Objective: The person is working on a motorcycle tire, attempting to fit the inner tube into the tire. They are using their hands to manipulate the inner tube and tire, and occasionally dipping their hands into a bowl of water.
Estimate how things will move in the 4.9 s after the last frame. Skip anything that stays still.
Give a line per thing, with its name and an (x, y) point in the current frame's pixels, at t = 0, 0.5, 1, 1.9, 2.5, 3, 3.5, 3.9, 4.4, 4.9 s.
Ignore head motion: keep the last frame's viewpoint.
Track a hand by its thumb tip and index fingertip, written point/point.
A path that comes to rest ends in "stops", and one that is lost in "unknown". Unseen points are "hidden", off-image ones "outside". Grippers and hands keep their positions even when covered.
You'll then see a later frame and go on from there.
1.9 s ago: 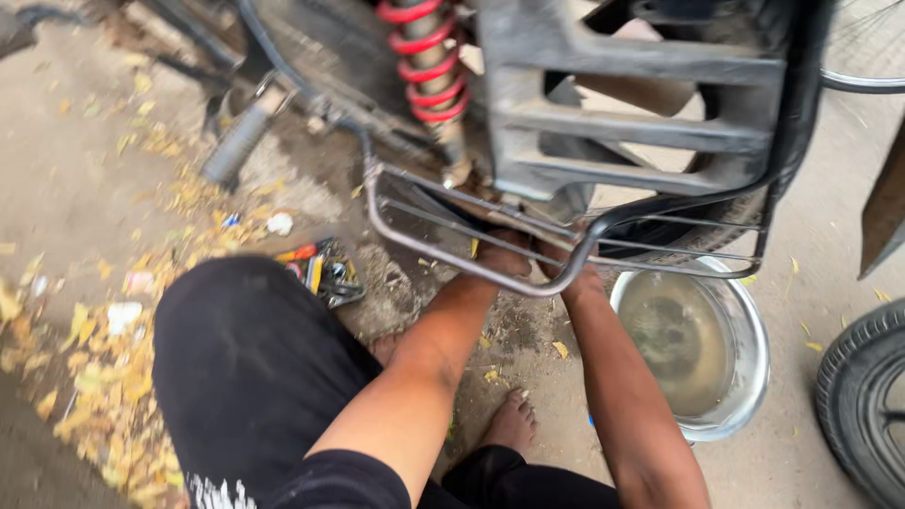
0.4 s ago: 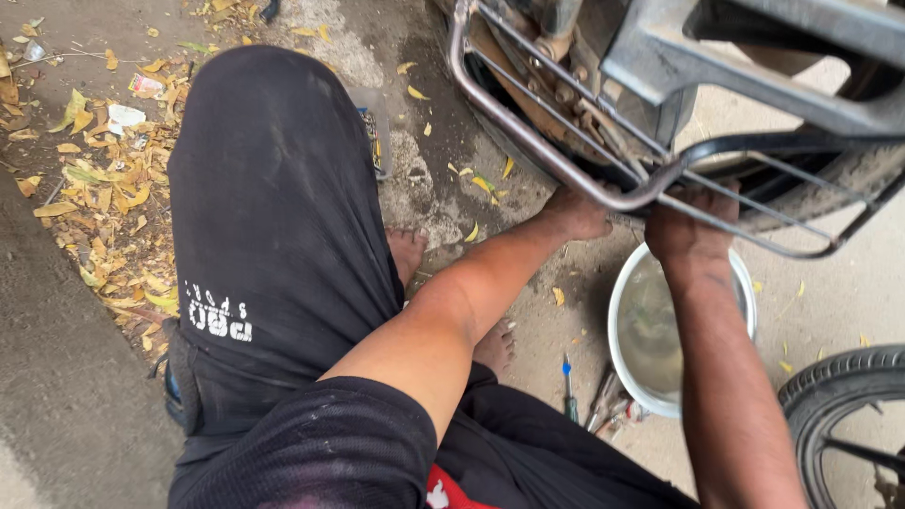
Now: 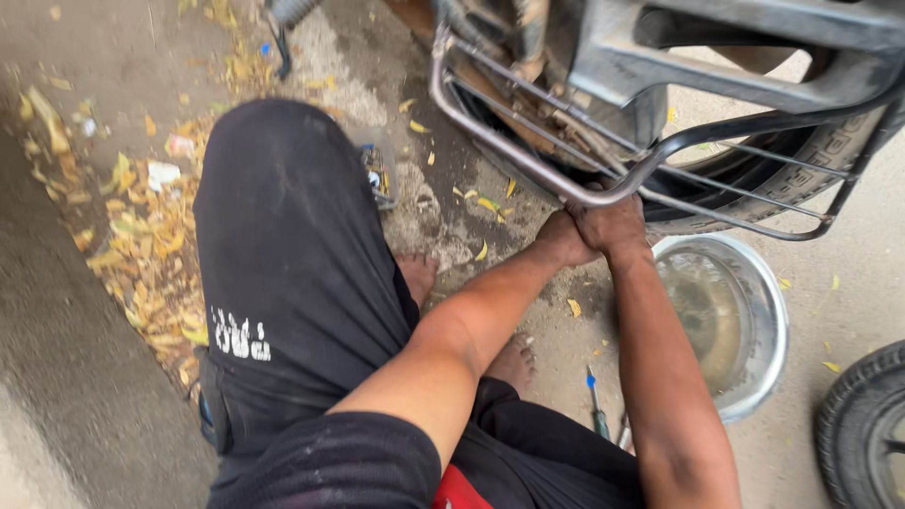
black motorcycle rear tire: (721, 198) (719, 191) (700, 205) (705, 207) (709, 206) (709, 205) (695, 207) (690, 209) (695, 207) (699, 210)
left hand: (611, 248)/(598, 222) (594, 260)/(581, 237) (517, 178)/(513, 165) (511, 200)/(527, 147) (519, 190)/(527, 150) (508, 208)/(516, 169) (510, 201)/(513, 172) (518, 188)/(522, 176) (517, 198)/(518, 182) (533, 200)/(532, 179)
right hand: (569, 195)/(585, 190) (564, 195)/(582, 189) (572, 199)/(583, 188) (569, 211)/(574, 211) (569, 212)/(575, 209) (559, 218)/(580, 196) (555, 205)/(569, 182) (555, 217)/(567, 199) (556, 223)/(567, 206) (559, 227)/(570, 214)

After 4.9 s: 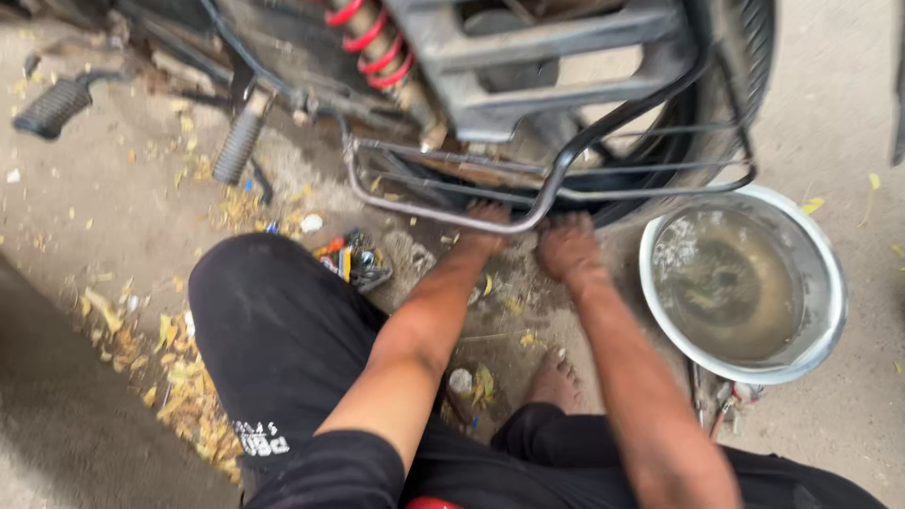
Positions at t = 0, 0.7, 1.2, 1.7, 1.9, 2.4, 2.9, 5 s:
black motorcycle rear tire: (672, 173) (671, 171) (637, 171) (614, 172) (605, 181) (591, 173) (604, 178) (680, 142)
left hand: (516, 221)/(509, 201) (512, 221)/(507, 198) (500, 230)/(494, 209) (494, 236)/(492, 207) (489, 240)/(491, 224) (481, 248)/(471, 232) (484, 250)/(476, 237) (557, 246)/(548, 222)
right hand: (542, 239)/(550, 223) (529, 216)/(538, 216) (513, 191)/(514, 179) (493, 218)/(496, 200) (486, 212)/(483, 202) (466, 206)/(481, 196) (466, 194)/(479, 193) (712, 167)/(698, 144)

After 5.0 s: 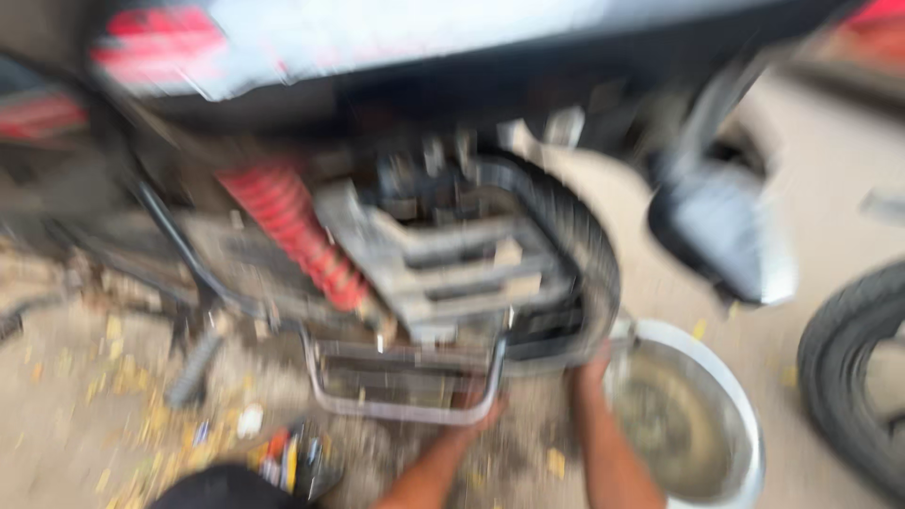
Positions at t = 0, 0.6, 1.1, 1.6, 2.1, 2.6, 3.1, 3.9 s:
black motorcycle rear tire: (587, 304) (591, 301) (612, 317) (604, 331) (605, 326) (586, 338) (596, 348) (587, 338)
left hand: (506, 407)/(494, 383) (884, 2)/outside (506, 388)/(503, 358) (495, 410)/(498, 391) (500, 383)/(480, 352) (452, 384)/(452, 364) (459, 391)/(450, 381) (439, 376)/(440, 363)
right hand: (617, 324)/(600, 305) (522, 307)/(522, 289) (513, 370)/(507, 348) (526, 403)/(528, 386) (511, 365)/(514, 354) (468, 397)/(468, 372) (478, 389)/(496, 386) (471, 412)/(485, 385)

